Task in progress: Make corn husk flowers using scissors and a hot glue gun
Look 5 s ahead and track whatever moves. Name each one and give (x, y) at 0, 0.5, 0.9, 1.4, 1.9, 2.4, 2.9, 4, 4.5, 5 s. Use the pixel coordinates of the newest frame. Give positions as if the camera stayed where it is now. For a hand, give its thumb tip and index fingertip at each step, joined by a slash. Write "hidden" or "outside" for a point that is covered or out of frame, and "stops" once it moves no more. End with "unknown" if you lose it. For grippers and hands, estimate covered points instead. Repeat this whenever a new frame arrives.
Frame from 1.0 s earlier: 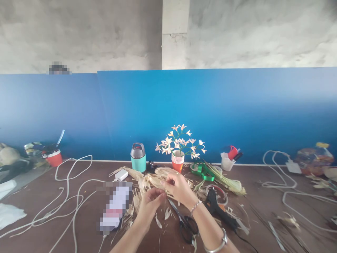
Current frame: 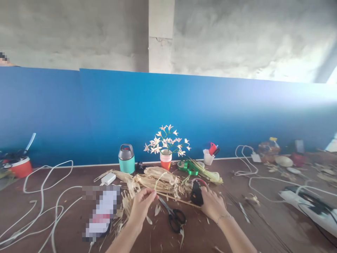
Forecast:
black hot glue gun: (198, 195) (192, 177) (195, 175) (172, 195) (169, 197) (168, 199) (168, 199) (178, 192) (201, 191) (205, 198)
corn husk flower on a thin stem: (156, 188) (154, 187) (154, 188) (153, 187) (154, 188) (155, 188) (155, 188) (156, 189) (138, 178) (138, 178)
left hand: (157, 191)/(157, 196) (155, 189)/(155, 194) (155, 189)/(154, 194) (154, 188)/(153, 192) (154, 188)/(153, 194) (156, 189)/(155, 195) (155, 190)/(155, 195) (158, 196)/(158, 200) (140, 181)/(139, 184) (141, 181)/(140, 184)
right hand: (207, 205)/(201, 194) (194, 183)/(190, 178) (190, 176)/(187, 177) (165, 199)/(166, 194) (162, 200)/(161, 199) (163, 199)/(160, 197) (163, 200)/(160, 197) (174, 199)/(171, 192) (212, 201)/(206, 192) (169, 202)/(166, 205)

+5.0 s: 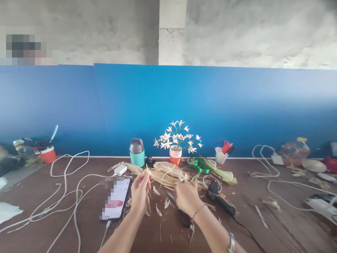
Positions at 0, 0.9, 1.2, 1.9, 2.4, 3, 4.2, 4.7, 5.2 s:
corn husk flower on a thin stem: (148, 171) (157, 179) (158, 180) (159, 180) (160, 180) (160, 180) (161, 180) (159, 179) (158, 176)
left hand: (151, 174)/(150, 178) (157, 180)/(157, 183) (158, 182)/(158, 184) (158, 182)/(159, 184) (158, 183)/(159, 185) (159, 183)/(160, 185) (161, 182)/(161, 184) (159, 180)/(159, 183) (159, 179)/(159, 183)
right hand: (179, 197)/(175, 200) (165, 174)/(164, 176) (166, 175)/(164, 175) (166, 176)/(164, 173) (166, 176)/(164, 174) (166, 176)/(163, 175) (166, 177)/(162, 176) (172, 172)/(168, 172) (174, 202)/(166, 205)

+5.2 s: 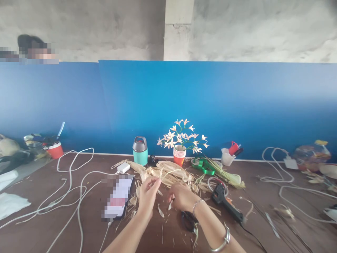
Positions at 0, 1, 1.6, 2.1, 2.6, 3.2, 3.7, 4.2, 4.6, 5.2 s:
small corn husk petal: (161, 212) (161, 212) (159, 215) (159, 190) (163, 180) (164, 179) hidden hidden hidden hidden
right hand: (177, 203)/(168, 205) (164, 207)/(162, 208) (165, 215)/(159, 213) (165, 196)/(159, 193) (164, 185)/(163, 180) (165, 184)/(165, 180) (163, 187)/(164, 180) (162, 184)/(162, 179) (167, 175)/(170, 176) (169, 177)/(168, 175)

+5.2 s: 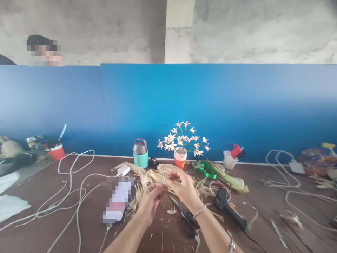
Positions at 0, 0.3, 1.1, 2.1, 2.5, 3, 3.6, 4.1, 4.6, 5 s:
left hand: (164, 185)/(164, 188) (164, 185)/(165, 188) (164, 185)/(164, 189) (165, 187)/(164, 191) (167, 188)/(167, 193) (167, 187)/(166, 190) (167, 187)/(166, 191) (169, 189)/(168, 192) (170, 188)/(167, 194) (169, 187)/(167, 195)
right hand: (169, 181)/(168, 178) (169, 180)/(168, 179) (169, 180)/(167, 180) (171, 172)/(168, 176) (168, 179)/(171, 181) (166, 180)/(168, 182) (166, 180)/(167, 183) (168, 178)/(169, 181) (168, 177)/(169, 179) (221, 190)/(220, 193)

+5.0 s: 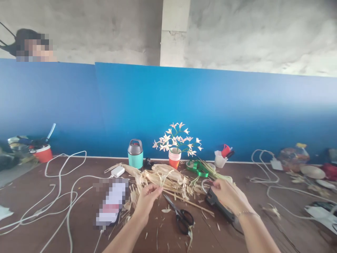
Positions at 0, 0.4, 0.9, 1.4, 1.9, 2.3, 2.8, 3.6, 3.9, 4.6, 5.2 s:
black hot glue gun: (218, 204) (213, 195) (182, 191) (176, 197) (177, 198) (177, 198) (176, 198) (182, 191) (193, 194) (211, 197) (216, 202)
corn husk flower on a thin stem: (162, 183) (162, 182) (162, 183) (163, 183) (163, 183) (163, 183) (163, 183) (164, 184) (163, 183) (145, 171) (148, 174)
left hand: (164, 186)/(161, 194) (164, 187)/(162, 195) (164, 187)/(162, 195) (165, 188)/(162, 195) (165, 187)/(162, 194) (165, 187)/(162, 194) (165, 187)/(162, 193) (165, 190)/(164, 194) (162, 194)/(165, 198) (150, 178)/(150, 178) (152, 179)/(151, 181)
right hand: (213, 188)/(211, 191) (219, 203)/(217, 198) (177, 192)/(179, 193) (172, 199)/(175, 205) (171, 199)/(171, 200) (173, 199)/(174, 204) (173, 199)/(174, 204) (173, 194)/(176, 200) unknown

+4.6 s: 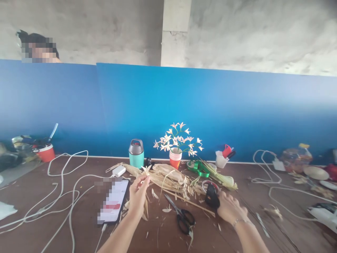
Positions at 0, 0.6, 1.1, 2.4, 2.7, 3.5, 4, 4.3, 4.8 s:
corn husk flower on a thin stem: (146, 171) (149, 173) (156, 178) (160, 182) stops
small corn husk petal: (166, 210) (165, 209) (158, 171) (163, 176) hidden hidden hidden hidden hidden
left hand: (151, 177)/(151, 178) (153, 179)/(152, 181) (157, 181)/(155, 186) (160, 184)/(157, 191) (161, 185)/(157, 192) stops
right hand: (226, 209)/(218, 199) (171, 210)/(163, 212) (165, 176)/(158, 173) (164, 175)/(163, 174) (164, 175)/(162, 175) stops

